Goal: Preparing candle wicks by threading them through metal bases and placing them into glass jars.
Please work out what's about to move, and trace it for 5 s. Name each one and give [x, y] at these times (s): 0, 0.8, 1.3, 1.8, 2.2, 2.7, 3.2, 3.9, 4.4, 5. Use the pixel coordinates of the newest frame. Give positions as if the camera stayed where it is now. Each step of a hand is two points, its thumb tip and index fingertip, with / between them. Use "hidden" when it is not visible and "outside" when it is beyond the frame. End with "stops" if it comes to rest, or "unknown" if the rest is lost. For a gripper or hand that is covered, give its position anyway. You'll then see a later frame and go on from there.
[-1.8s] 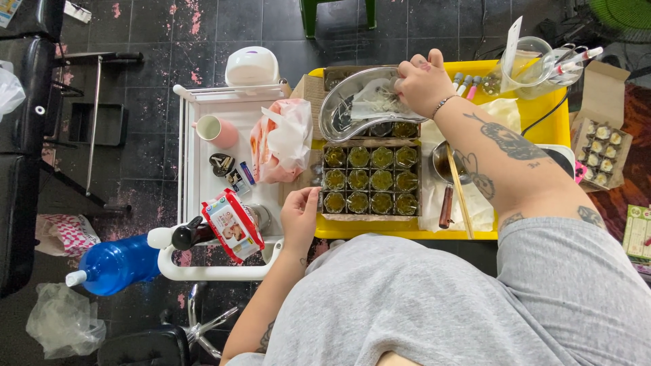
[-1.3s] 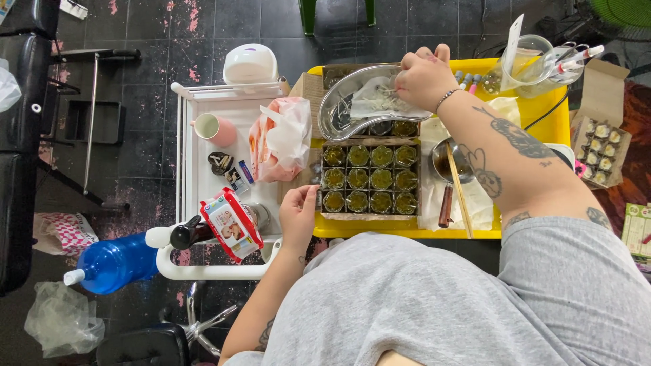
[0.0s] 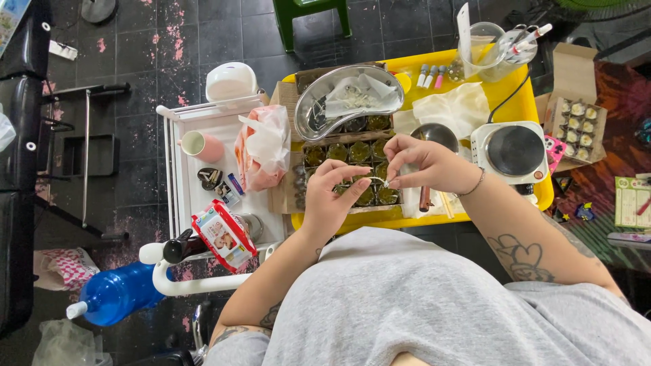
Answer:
white wick with metal base: [377, 180] [381, 185] [373, 183] [372, 182] [368, 186] [365, 190] [350, 199] [315, 199] stops
left hand: [369, 183]/[368, 171] [374, 184]/[371, 180] [367, 181]/[364, 177] [363, 183]/[361, 179] [360, 192]/[358, 179] [354, 190]/[352, 187] [343, 199]/[339, 195] [313, 198]/[309, 200] [317, 196]/[313, 197] [317, 195]/[315, 197]
right hand: [396, 187]/[394, 182] [393, 191]/[380, 187] [381, 189]/[375, 187] [385, 184]/[375, 183] [380, 189]/[370, 191] [376, 191]/[366, 192] [371, 191]/[350, 193] [391, 176]/[369, 174] [396, 177]/[375, 175] [396, 178]/[375, 176]

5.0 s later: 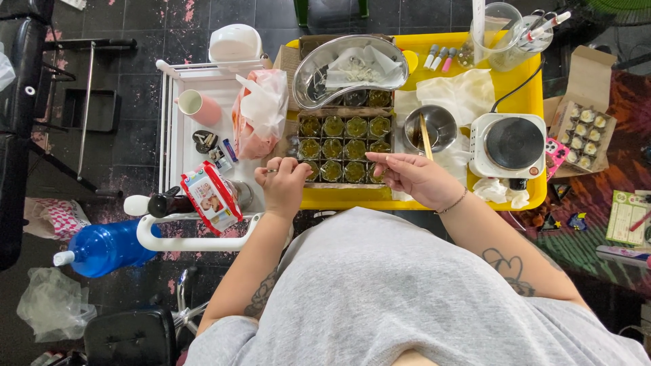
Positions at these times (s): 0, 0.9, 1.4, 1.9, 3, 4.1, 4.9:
left hand: [310, 170]/[307, 172] [309, 171]/[308, 171] [310, 169]/[306, 171] [310, 170]/[307, 171] [295, 165]/[292, 160] [278, 165]/[295, 169] [283, 165]/[298, 171]
right hand: [391, 159]/[370, 156] [393, 159]/[372, 156] [392, 160]/[371, 156] [392, 161]/[371, 157] [394, 137]/[375, 131] [388, 81]/[379, 77] [384, 82]/[377, 77]

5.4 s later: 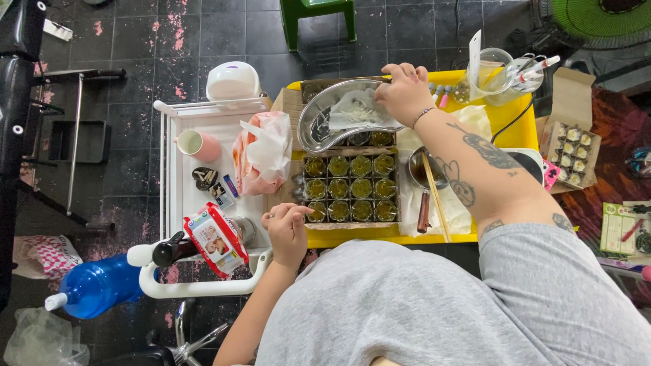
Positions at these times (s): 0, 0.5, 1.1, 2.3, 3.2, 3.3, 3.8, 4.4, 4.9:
white wick with metal base: hidden [371, 106] [380, 106] [382, 224] [372, 227] [371, 228] [373, 227] [321, 200] [318, 191]
left hand: [299, 212]/[311, 213] [299, 213]/[311, 214] [312, 208]/[323, 211] [378, 230]/[378, 225] [366, 231]/[360, 226] [364, 230]/[359, 227] [364, 230]/[359, 226] [317, 199]/[310, 200] [315, 190]/[310, 192]
right hand: [381, 108]/[377, 104] [378, 113]/[374, 106] [391, 114]/[394, 111] [384, 232]/[384, 220] [381, 239]/[380, 228] [380, 240]/[380, 228] [379, 237]/[378, 224] [396, 231]/[391, 209] [397, 233]/[393, 213]

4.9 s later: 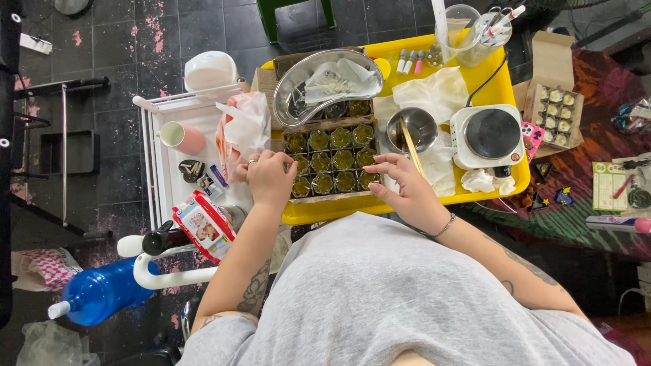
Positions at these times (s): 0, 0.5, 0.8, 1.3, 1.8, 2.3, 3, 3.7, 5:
left hand: [294, 163]/[290, 166] [297, 163]/[293, 165] [298, 163]/[293, 164] [299, 165]/[295, 166] [299, 165]/[295, 167] [299, 165]/[293, 163] [296, 189]/[292, 181] stops
right hand: [372, 189]/[367, 171] [371, 188]/[366, 172] [371, 187]/[366, 170] [372, 187]/[367, 170] [372, 186]/[367, 171] [372, 187]/[367, 170] [364, 80]/[365, 75] [349, 91]/[346, 88] [353, 80]/[346, 84]

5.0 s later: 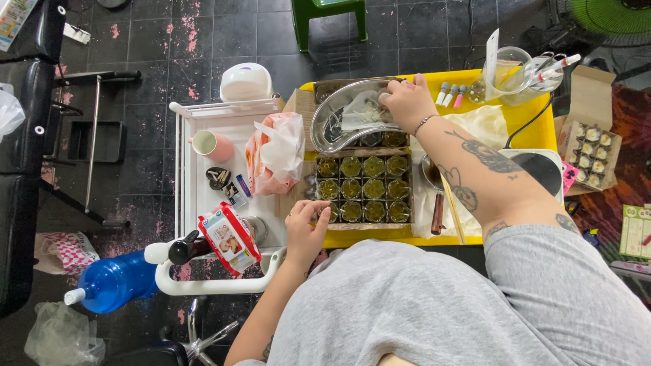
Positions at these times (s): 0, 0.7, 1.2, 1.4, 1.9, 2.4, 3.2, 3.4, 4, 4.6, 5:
white wick with metal base: hidden [377, 104] [383, 115] [386, 152] [406, 206] [404, 213] [404, 220] [390, 209] [378, 179] [347, 156] [329, 147]
left hand: [328, 211]/[327, 206] [330, 211]/[328, 206] [335, 208]/[335, 204] [355, 197]/[356, 190] [399, 206]/[400, 199] [398, 216]/[394, 210] [398, 221]/[394, 214] [381, 205]/[377, 201] [375, 182]/[370, 178] [344, 153]/[339, 151] [325, 147]/[322, 144]
right hand: [393, 103]/[385, 107] [394, 106]/[383, 107] [395, 120]/[391, 122] [405, 157]/[398, 157] [420, 211]/[415, 212] [410, 225]/[407, 210] [409, 230]/[405, 221] [417, 225]/[410, 196] [447, 213]/[440, 202] [414, 114]/[418, 104] [393, 102]/[398, 95]

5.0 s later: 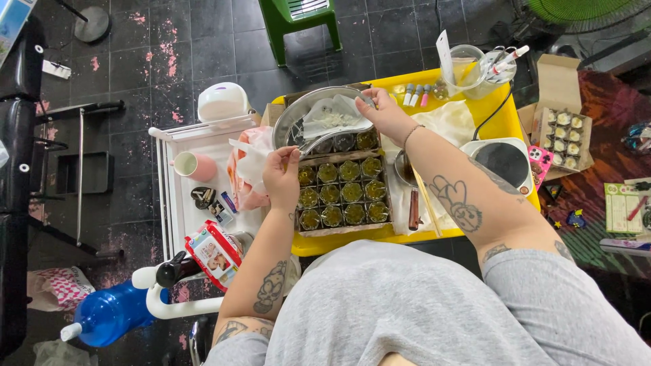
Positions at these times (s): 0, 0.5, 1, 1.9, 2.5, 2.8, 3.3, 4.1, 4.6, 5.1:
white wick with metal base: [301, 151] [304, 158] [354, 146] [385, 163] [375, 147] [354, 133] [361, 134] stops
left hand: [297, 152]/[295, 149] [300, 157]/[297, 156] [350, 147]/[347, 142] [377, 161]/[379, 158] [369, 146]/[366, 141] [352, 131]/[348, 129] [361, 132]/[357, 130] stops
right hand: [357, 101]/[364, 94] [356, 86]/[362, 78] [463, 125]/[459, 113] [392, 169]/[382, 169] [414, 162]/[393, 162] [438, 171]/[415, 171] [440, 176]/[418, 177] [440, 179]/[417, 181] stops

